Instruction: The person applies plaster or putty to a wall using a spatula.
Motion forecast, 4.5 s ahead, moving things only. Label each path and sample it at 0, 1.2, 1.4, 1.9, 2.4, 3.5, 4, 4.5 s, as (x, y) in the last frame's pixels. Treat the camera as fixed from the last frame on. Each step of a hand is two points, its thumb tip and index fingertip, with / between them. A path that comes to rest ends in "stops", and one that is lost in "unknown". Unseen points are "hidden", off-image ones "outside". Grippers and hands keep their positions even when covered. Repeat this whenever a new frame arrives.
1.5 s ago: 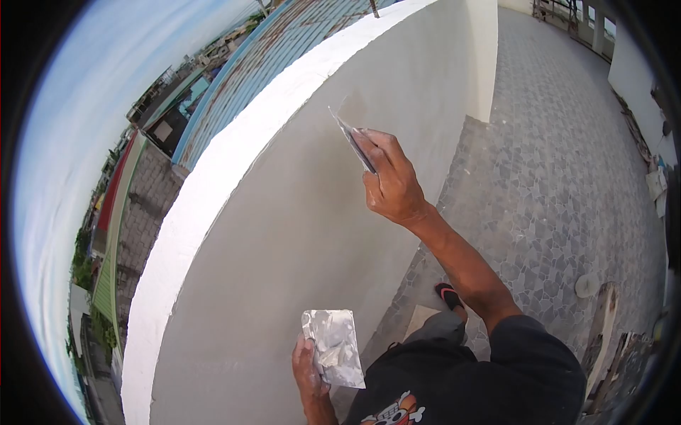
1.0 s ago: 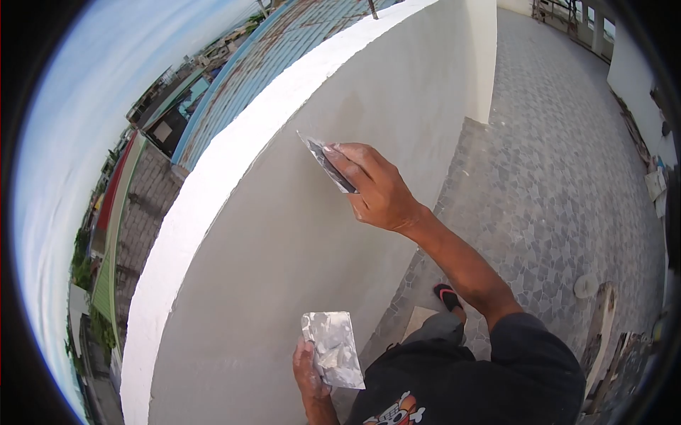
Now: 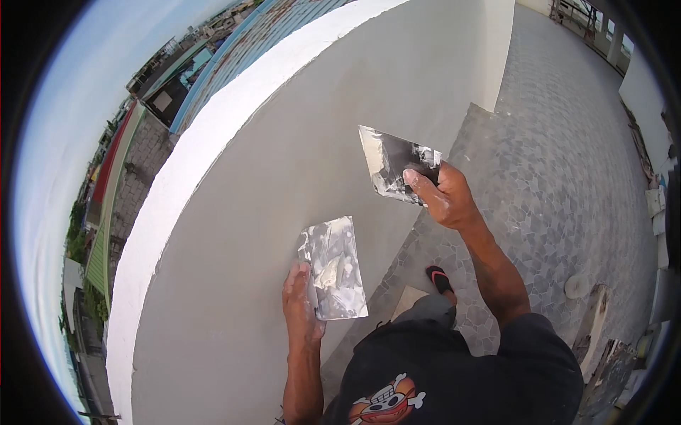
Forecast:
dark steel putty scraper: (398, 167) (419, 137) (406, 88) (388, 77) (357, 121) (399, 60) (400, 74) (355, 105)
wide silver putty-covered scraper: (336, 269) (354, 255) (352, 256) (350, 260) stops
left hand: (304, 266)/(306, 256) (321, 248)/(328, 239) (322, 248)/(331, 239) (323, 252)/(331, 247) (323, 250)/(330, 247) (320, 251)/(328, 247) (321, 253)/(326, 247) (318, 253)/(323, 249)
right hand: (413, 176)/(398, 163) (433, 150)/(424, 140) (412, 95)/(409, 88) (391, 96)/(386, 65) (372, 136)/(359, 101) (396, 68)/(395, 52) (400, 89)/(396, 68) (367, 119)/(356, 88)

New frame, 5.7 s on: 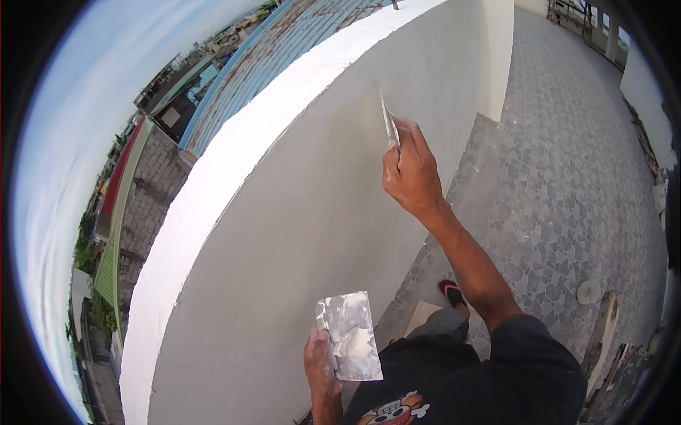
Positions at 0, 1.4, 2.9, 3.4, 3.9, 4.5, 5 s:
dark steel putty scraper: (390, 125) (414, 109) (362, 186) (364, 142) (418, 140) (381, 156) (412, 109)
right hand: (392, 149)/(389, 124) (412, 122)/(410, 108) (383, 194)/(362, 173) (377, 165)/(363, 131) (420, 153)/(417, 141) (385, 179)/(381, 145) (411, 126)/(409, 111)

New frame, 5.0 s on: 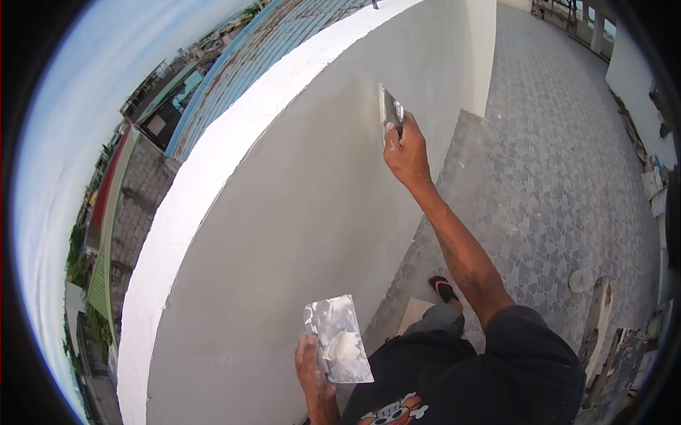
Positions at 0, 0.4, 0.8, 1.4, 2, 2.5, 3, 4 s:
dark steel putty scraper: (390, 112) (331, 174) (362, 104) (379, 106) (382, 92) (328, 202) (362, 118) (363, 243)
wide silver putty-covered scraper: (339, 340) (339, 340) (339, 339) (339, 340) (339, 340) (338, 339) (339, 340) (338, 319)
left hand: (308, 337)/(313, 329) (311, 337)/(317, 327) (310, 338)/(316, 330) (306, 337)/(313, 327) (311, 338)/(317, 326) (310, 337)/(315, 326) (310, 338)/(316, 328) (306, 321)/(317, 310)
right hand: (390, 129)/(387, 114) (358, 183)/(333, 162) (381, 121)/(362, 94) (379, 125)/(376, 107) (384, 103)/(380, 90) (357, 205)/(333, 186) (370, 134)/(361, 106) (381, 257)/(361, 239)

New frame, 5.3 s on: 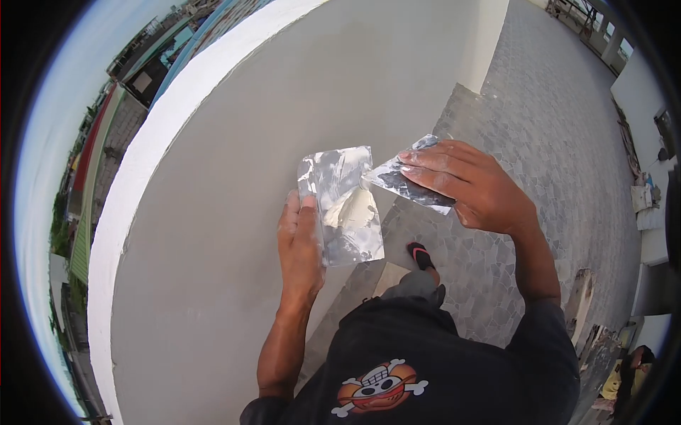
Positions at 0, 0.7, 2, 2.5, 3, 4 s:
dark steel putty scraper: (412, 178) (396, 214) (373, 6) outside (306, 16) outside
wide silver putty-covered scraper: (343, 206) (348, 203) (330, 251) (329, 253) (328, 258) (331, 269)
left hand: (310, 197)/(321, 186) (315, 194)/(328, 186) (294, 244)/(303, 238) (293, 247)/(303, 241) (289, 251)/(297, 244) (291, 263)/(299, 253)
right hand: (445, 187)/(409, 171) (446, 223)/(404, 213) (395, 28)/outside outside (332, 34)/outside outside

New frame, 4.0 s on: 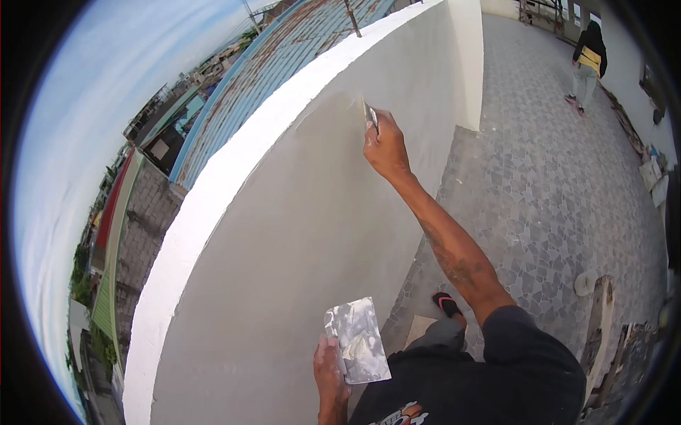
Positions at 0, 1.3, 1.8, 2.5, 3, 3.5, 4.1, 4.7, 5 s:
dark steel putty scraper: (370, 117) (379, 153) (372, 130) (318, 187) (390, 118) (358, 155) (375, 260) (370, 314) (383, 311)
wide silver putty-covered scraper: (358, 341) (358, 342) (357, 341) (358, 342) (356, 343) (356, 342) (355, 325) (358, 317) (354, 326)
left hand: (330, 340)/(334, 332) (331, 341)/(335, 331) (331, 342)/(335, 333) (333, 343)/(336, 334) (331, 344)/(337, 335) (330, 343)/(334, 335) (333, 326)/(338, 317) (337, 314)/(346, 306) (332, 323)/(340, 314)
right hand: (371, 125)/(368, 111) (383, 168)/(375, 146) (371, 143)/(369, 130) (335, 198)/(312, 173) (393, 126)/(391, 116) (358, 166)/(353, 140) (386, 268)/(372, 252) (375, 336)/(366, 333) (389, 326)/(378, 325)

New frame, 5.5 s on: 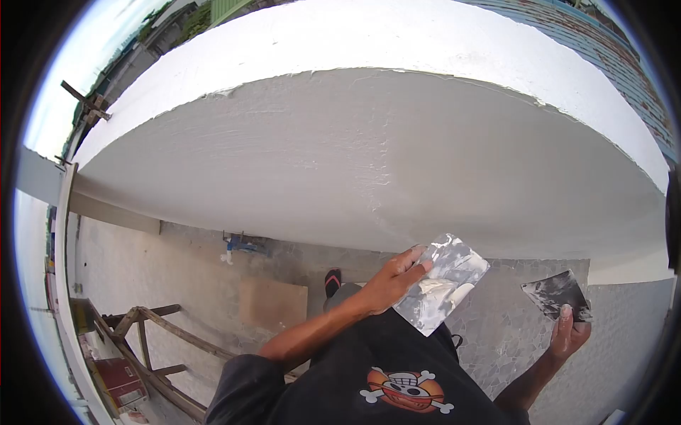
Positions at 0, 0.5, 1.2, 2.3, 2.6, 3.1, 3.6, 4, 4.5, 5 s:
dark steel putty scraper: (558, 296) (599, 271) (633, 280) (509, 360) (499, 372) (457, 360) (449, 350) (432, 350) (446, 351) (444, 353)
wide silver putty-covered scraper: (441, 283) (452, 307) (489, 288) (474, 291) (480, 317) (450, 290) (452, 295) (441, 308) (444, 328) (444, 325)
left hand: (429, 263)/(435, 252) (434, 298)/(435, 279) (484, 281)/(477, 260) (492, 265)/(483, 258) (495, 298)/(490, 289) (461, 272)/(460, 272) (459, 287)/(457, 285) (448, 301)/(447, 300) (452, 323)/(450, 320) (449, 321)/(451, 319)
right hand: (567, 308)/(567, 297) (612, 285)/(613, 260) (634, 285)/(634, 269) (508, 369)/(509, 359) (484, 393)/(506, 378) (443, 376)/(460, 364) (450, 352)/(448, 352) (435, 353)/(435, 352) (445, 354)/(447, 351) (443, 360)/(448, 357)

